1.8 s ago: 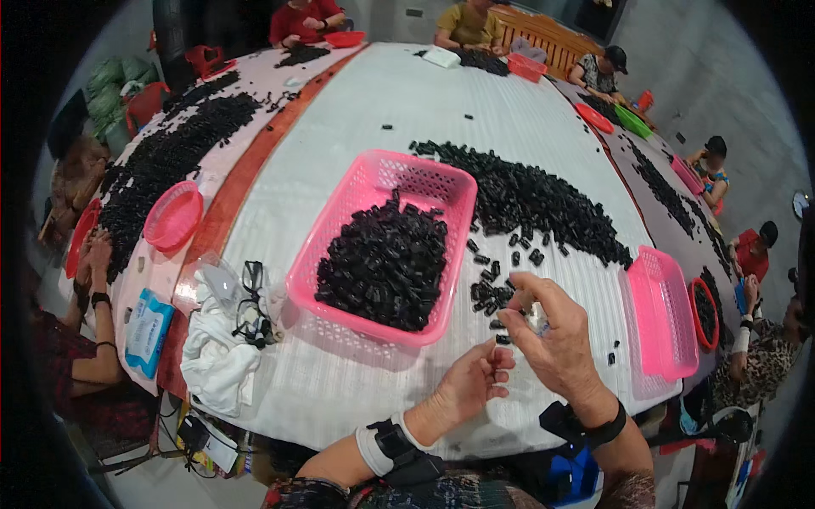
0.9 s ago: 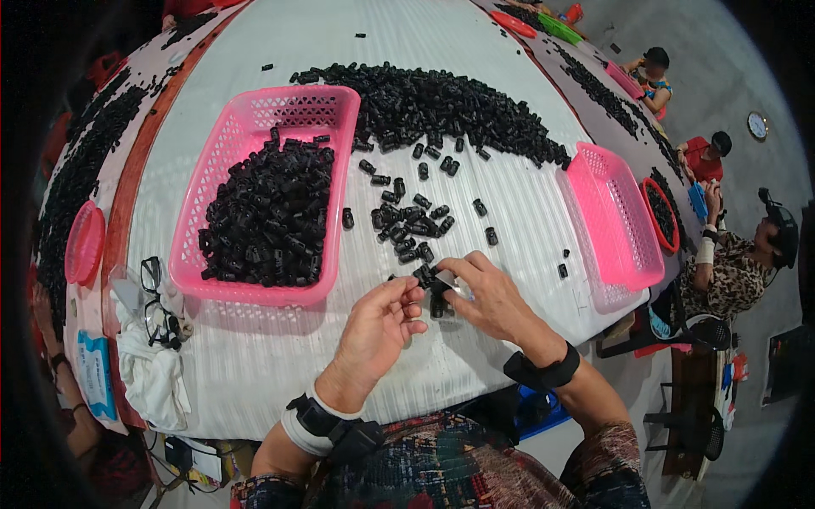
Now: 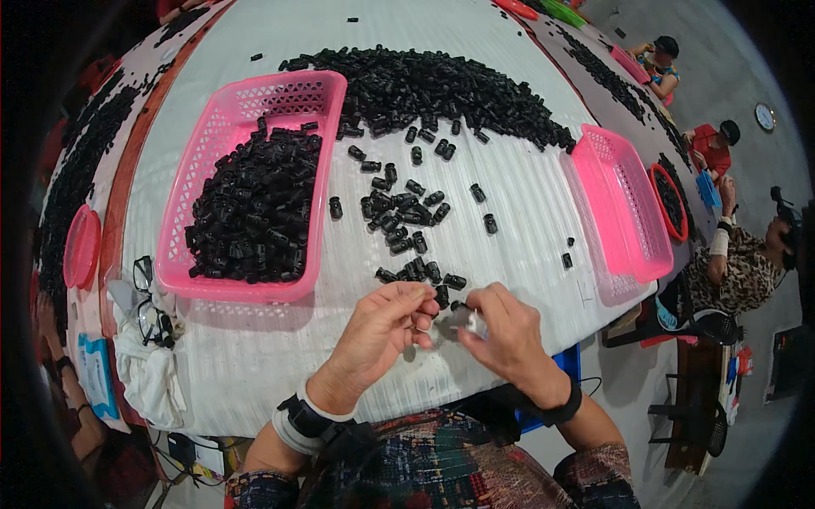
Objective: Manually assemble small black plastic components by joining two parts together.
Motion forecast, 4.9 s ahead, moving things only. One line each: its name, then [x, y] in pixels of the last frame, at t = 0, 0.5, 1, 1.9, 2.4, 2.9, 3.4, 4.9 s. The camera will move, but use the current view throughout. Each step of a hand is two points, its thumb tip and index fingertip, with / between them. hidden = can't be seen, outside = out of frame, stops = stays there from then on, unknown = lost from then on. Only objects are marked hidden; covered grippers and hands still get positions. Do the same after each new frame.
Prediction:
small knife with white wrapped handle: [466, 323] [489, 325] [469, 331] [458, 364] [458, 368] [453, 367] [453, 342] [468, 364]
black plastic cord lock: [458, 308] [450, 314] [439, 307] [438, 315] stops
left hand: [412, 288]/[428, 289] [429, 311]/[440, 307] [425, 303]/[442, 308] [424, 307]/[442, 307] [426, 312]/[444, 308] [423, 311]/[443, 308] [429, 305]/[440, 306] [429, 319]/[443, 310]
right hand: [461, 326]/[473, 300] [457, 331]/[461, 301] [438, 332]/[442, 287] [448, 338]/[450, 313] [450, 338]/[451, 314] [451, 341]/[449, 316] [444, 349]/[449, 295] [456, 352]/[453, 319]

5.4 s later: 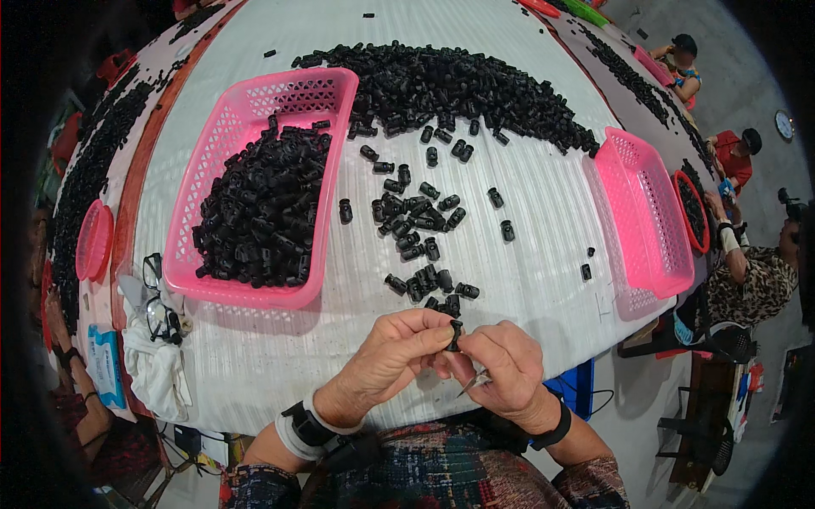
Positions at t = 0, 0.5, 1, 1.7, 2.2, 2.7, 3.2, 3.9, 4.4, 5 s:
small knife with white wrapped handle: [476, 379] [477, 376] [482, 371] [458, 330] [454, 330] [456, 326] [455, 326] [463, 322] [453, 324] [459, 321]
right hand: [461, 362]/[463, 339] [460, 364]/[463, 344] [452, 356]/[464, 332] [465, 332]/[468, 331] [459, 332]/[468, 334] [462, 329]/[474, 330] [460, 327]/[471, 330] [467, 324]/[477, 329] [458, 324]/[473, 329] [467, 321]/[473, 327]

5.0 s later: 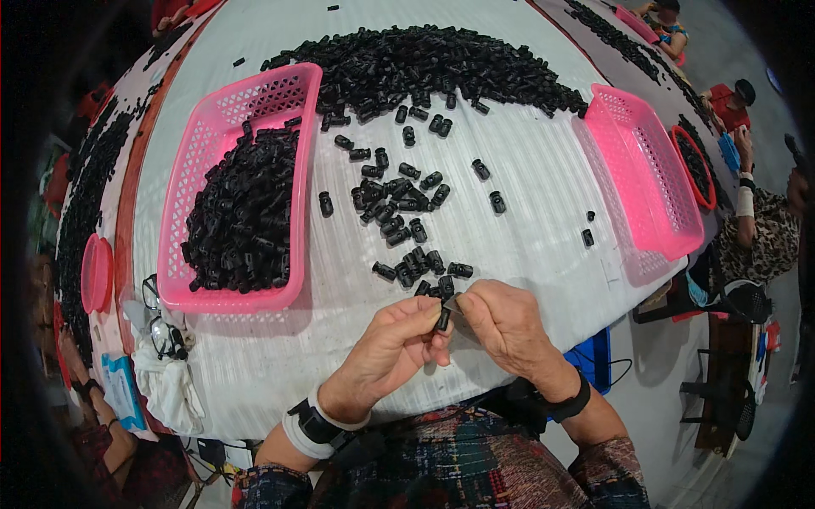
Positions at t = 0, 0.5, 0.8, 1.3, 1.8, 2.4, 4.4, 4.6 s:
small knife with white wrapped handle: [453, 303] [447, 311] [461, 299] [454, 351] [468, 343] [472, 326] [482, 295] [450, 333]
black plastic cord lock: [443, 318] [440, 319] [441, 311] [442, 309] [451, 305] stops
left hand: [436, 307]/[446, 315] [432, 308]/[445, 317] [431, 304]/[445, 309] [432, 301]/[443, 302] [439, 298]/[454, 308] [438, 296]/[453, 301] [434, 301]/[446, 295] [434, 301]/[441, 293]
right hand: [461, 302]/[470, 308] [454, 308]/[463, 311] [461, 314]/[472, 301] [446, 329]/[451, 300] [463, 328]/[459, 299] [451, 323]/[458, 297] [470, 305]/[481, 280] [452, 326]/[462, 309]

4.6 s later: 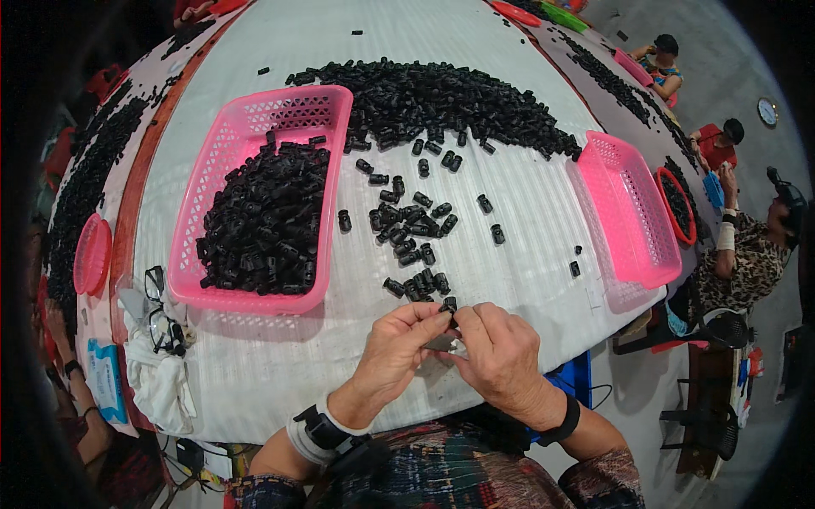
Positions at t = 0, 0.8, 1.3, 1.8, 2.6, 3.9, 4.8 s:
small knife with white wrapped handle: [453, 346] [460, 360] [458, 365] [461, 352] [477, 366] [473, 372] [456, 331]
black plastic cord lock: [452, 318] [445, 319] [448, 320] [453, 326] [451, 331] [452, 334] [449, 341]
left hand: [439, 317]/[445, 311] [432, 313]/[450, 313] [437, 318]/[454, 321] [443, 324]/[453, 317] [439, 323]/[456, 323] [441, 330]/[449, 329] [439, 328]/[452, 331]
right hand: [455, 340]/[466, 325] [455, 337]/[459, 313] [465, 346]/[459, 316] [457, 357]/[458, 311] [452, 346]/[460, 318] [461, 360]/[461, 337] [463, 332]/[467, 333]

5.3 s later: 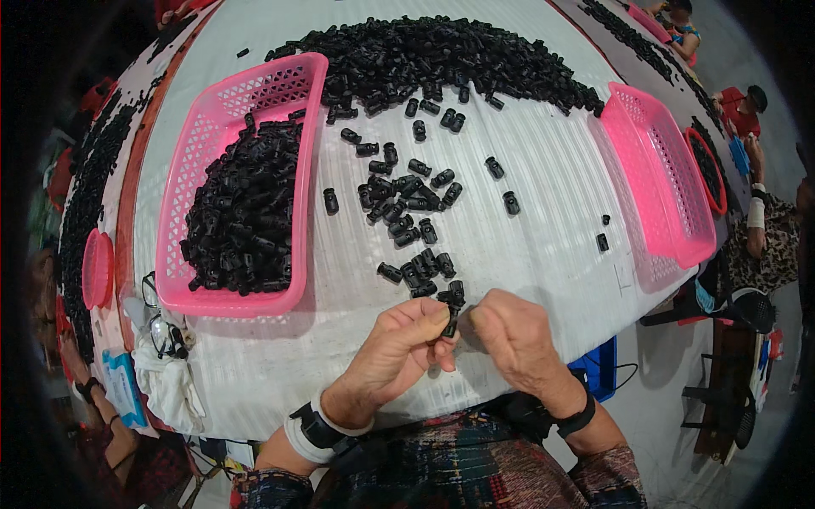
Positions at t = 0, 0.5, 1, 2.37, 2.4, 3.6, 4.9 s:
small knife with white wrapped handle: [466, 312] [459, 314] [455, 319] [466, 357] [463, 361] [463, 318] [485, 335]
black plastic cord lock: [451, 323] [449, 327] [447, 324] [453, 320] [453, 319] [454, 331] [467, 319]
left hand: [435, 309]/[449, 315] [439, 311]/[449, 322] [435, 307]/[446, 314] [439, 311]/[454, 314] [439, 312]/[454, 315] [441, 315]/[455, 322] [459, 314]/[472, 320]
right hand: [467, 320]/[477, 323] [466, 314]/[475, 319] [462, 319]/[470, 321] [456, 343]/[469, 307] [456, 343]/[467, 308] [476, 318]/[476, 323] [463, 343]/[472, 309]

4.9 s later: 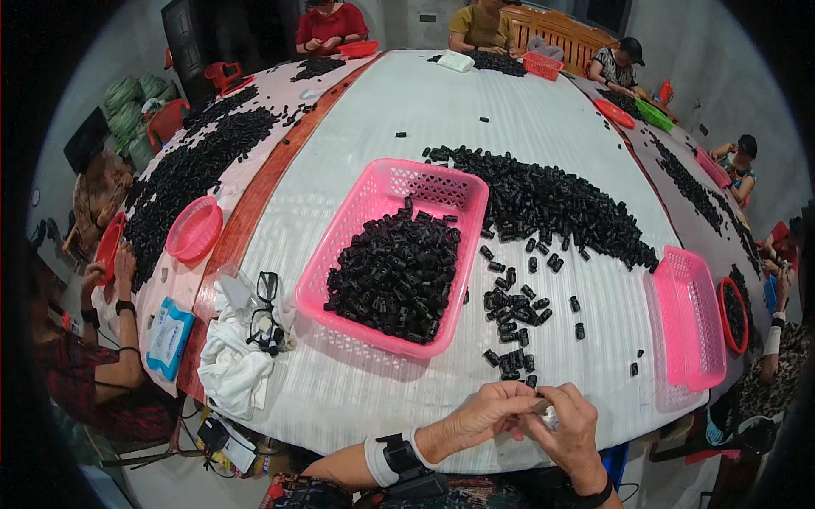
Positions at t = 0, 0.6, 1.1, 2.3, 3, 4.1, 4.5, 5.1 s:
small knife with white wrapped handle: [546, 412] [549, 406] [560, 413] [538, 396] [530, 398] [551, 416] [548, 402] [519, 342]
left hand: [532, 396]/[537, 403] [531, 390]/[537, 398] [523, 385]/[534, 398] [522, 391]/[531, 402] [520, 394]/[529, 403] [532, 398]/[540, 405] [527, 381]/[536, 396] [523, 378]/[527, 394]
right hand: [529, 416]/[544, 392] [531, 409]/[544, 389] [527, 416]/[546, 384] [545, 398]/[543, 400] [537, 398]/[540, 405] [531, 416]/[544, 394] [528, 408]/[540, 389] [491, 340]/[497, 305]

